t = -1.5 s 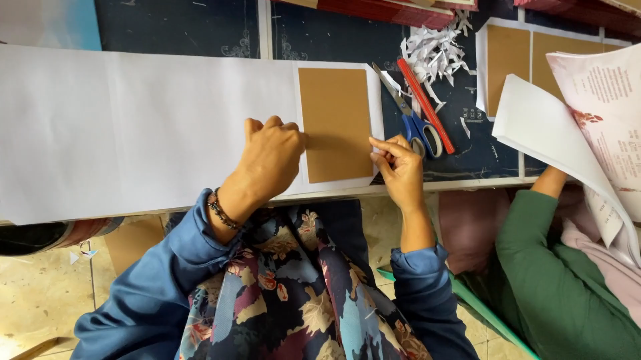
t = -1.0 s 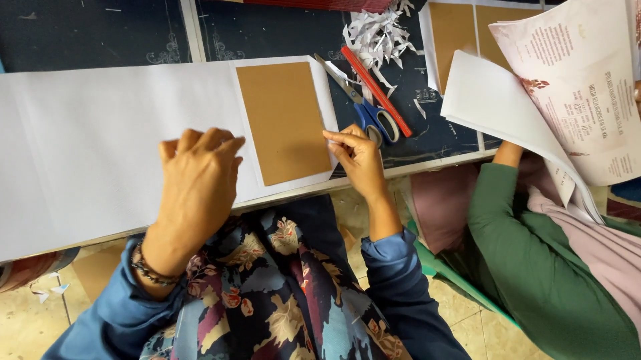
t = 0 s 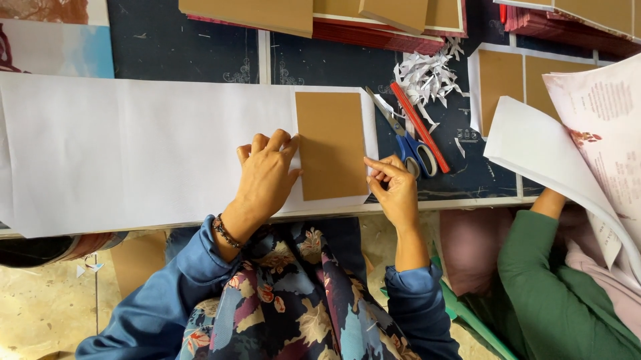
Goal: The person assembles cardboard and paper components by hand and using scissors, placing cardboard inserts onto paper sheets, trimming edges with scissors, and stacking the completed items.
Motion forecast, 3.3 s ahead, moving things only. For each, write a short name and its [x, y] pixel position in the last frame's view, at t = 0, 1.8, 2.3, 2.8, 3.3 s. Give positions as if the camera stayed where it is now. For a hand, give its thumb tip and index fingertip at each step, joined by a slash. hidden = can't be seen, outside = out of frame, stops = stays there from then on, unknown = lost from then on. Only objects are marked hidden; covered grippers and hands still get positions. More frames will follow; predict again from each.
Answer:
stack of printed floral sheets: [596, 155] outside outside outside outside
left hand: [296, 175]/[296, 143] outside unknown
right hand: [368, 179]/[365, 159] [381, 170]/[376, 165] [328, 191]/[324, 180] [367, 40]/[364, 52] [466, 38]/[472, 47]

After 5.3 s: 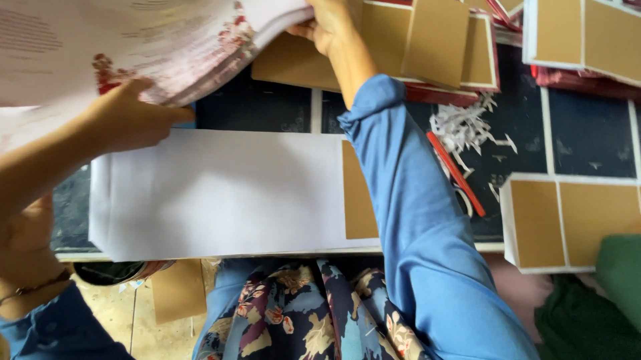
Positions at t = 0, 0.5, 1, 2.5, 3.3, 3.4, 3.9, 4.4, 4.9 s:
large brown cardboard panel: [295, 60] [295, 60] [295, 60] [327, 61] [276, 174] [272, 175] [268, 179] [258, 184] [257, 184]

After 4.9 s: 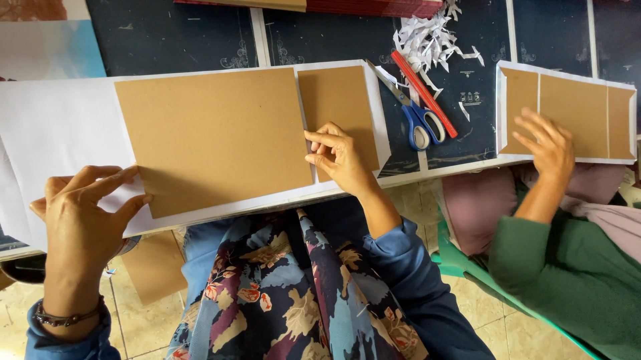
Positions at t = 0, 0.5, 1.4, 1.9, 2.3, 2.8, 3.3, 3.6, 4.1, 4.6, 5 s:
large brown cardboard panel: [216, 140] [222, 140] [222, 139] [225, 140] [224, 138] [226, 139] [249, 133] [249, 135] [252, 135] [246, 139] [253, 137]
left hand: [144, 198]/[137, 170] [146, 200]/[136, 171] [145, 205]/[145, 174] [140, 202]/[143, 173] [152, 221]/[142, 173] [147, 212]/[143, 174] [155, 185]/[170, 168] [168, 208]/[169, 170] [175, 216]/[172, 161] [176, 209]/[168, 161] [183, 208]/[173, 157]
right hand: [306, 157]/[302, 134] [306, 159]/[303, 131] [311, 158]/[306, 131] [311, 158]/[305, 130] [312, 157]/[306, 130] [312, 157]/[306, 130] [330, 153]/[326, 128] [329, 155]/[326, 130] [330, 156]/[327, 130] [328, 155]/[323, 129] [334, 150]/[328, 129]

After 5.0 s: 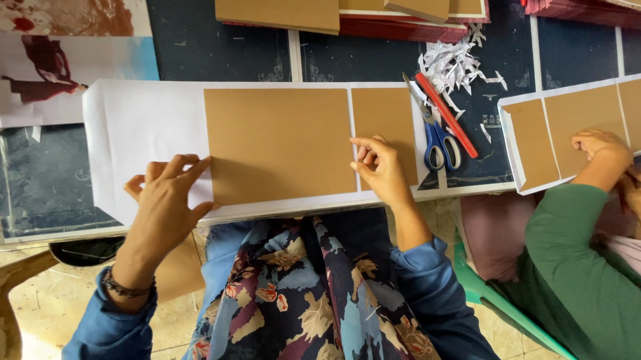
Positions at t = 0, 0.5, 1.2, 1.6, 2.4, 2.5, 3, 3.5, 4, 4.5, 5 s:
small brown cardboard panel: [418, 7] outside [318, 38] [185, 134] [163, 144] stops
left hand: [212, 207]/[208, 159] [195, 188]/[189, 156] [187, 169]/[183, 147] [164, 193]/[146, 166] [143, 200]/[128, 179] [143, 201]/[128, 178] [142, 201]/[126, 177] [144, 198]/[132, 172] [137, 196]/[134, 170] [139, 188]/[131, 163] [140, 190]/[132, 163]
right hand: [355, 163]/[351, 142] outside [343, 85]/[372, 60] [239, 178]/[246, 145] [218, 188]/[219, 163] [218, 188]/[220, 162] [219, 187]/[220, 156] [220, 188]/[217, 160] [229, 176]/[218, 160] [231, 183]/[222, 157] [232, 185]/[222, 156]

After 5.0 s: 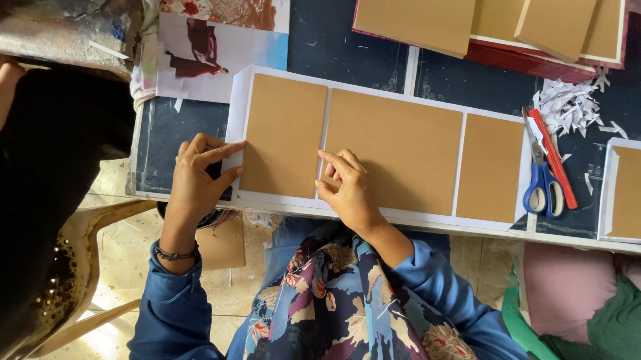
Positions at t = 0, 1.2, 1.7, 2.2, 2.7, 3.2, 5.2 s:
long white paper sheet: [379, 150] [379, 150] [379, 150] [379, 150] [379, 150] [363, 155] [338, 137]
small brown cardboard panel: [490, 168] [490, 168] [490, 168] [490, 168] [490, 168] [480, 171] [434, 188]
large brown cardboard panel: [392, 151] [392, 151] [392, 151] [392, 151] [392, 151] [377, 155] [352, 144]
small brown cardboard panel: [283, 136] [289, 146] [289, 146] [289, 146] [289, 146] [268, 147] [282, 97]
red stick tool: [555, 159] [555, 159] [569, 152] [609, 149] [432, 180] [293, 167] outside
left hand: [242, 171]/[242, 145] [226, 152]/[220, 134] [200, 150]/[192, 136] [202, 158]/[199, 143] [301, 233]/[299, 187] [310, 253]/[298, 213] unknown
right hand: [320, 183]/[319, 154] [512, 170]/[519, 159] [553, 170]/[571, 168] [608, 162]/[615, 140] [427, 177]/[419, 163] [305, 156]/[279, 143] [555, 138]/[562, 130]

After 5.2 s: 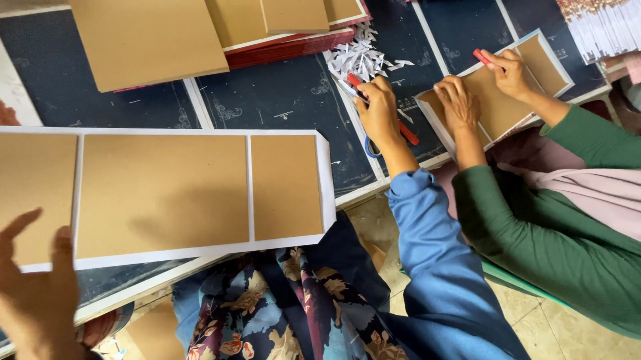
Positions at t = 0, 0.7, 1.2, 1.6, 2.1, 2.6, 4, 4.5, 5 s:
small brown cardboard panel: [286, 187] [286, 187] [286, 187] [286, 187] [290, 189] [287, 204] [283, 214] stops
small brown cardboard panel: [28, 198] [28, 198] [28, 198] [28, 198] [34, 201] [50, 196] [67, 184] [71, 180] [79, 169]
blue-handled scissors: [369, 135] [369, 135] [369, 135] [369, 135] [377, 124] [370, 199] [361, 199] [355, 197] [354, 198]
right hand: [359, 96]/[359, 88] [361, 80]/[363, 82] [374, 60]/[370, 58] [381, 81]/[390, 72] [390, 149]/[392, 146] [390, 218]/[377, 223] [377, 219]/[372, 225] [371, 215]/[366, 223] [368, 217]/[362, 221]

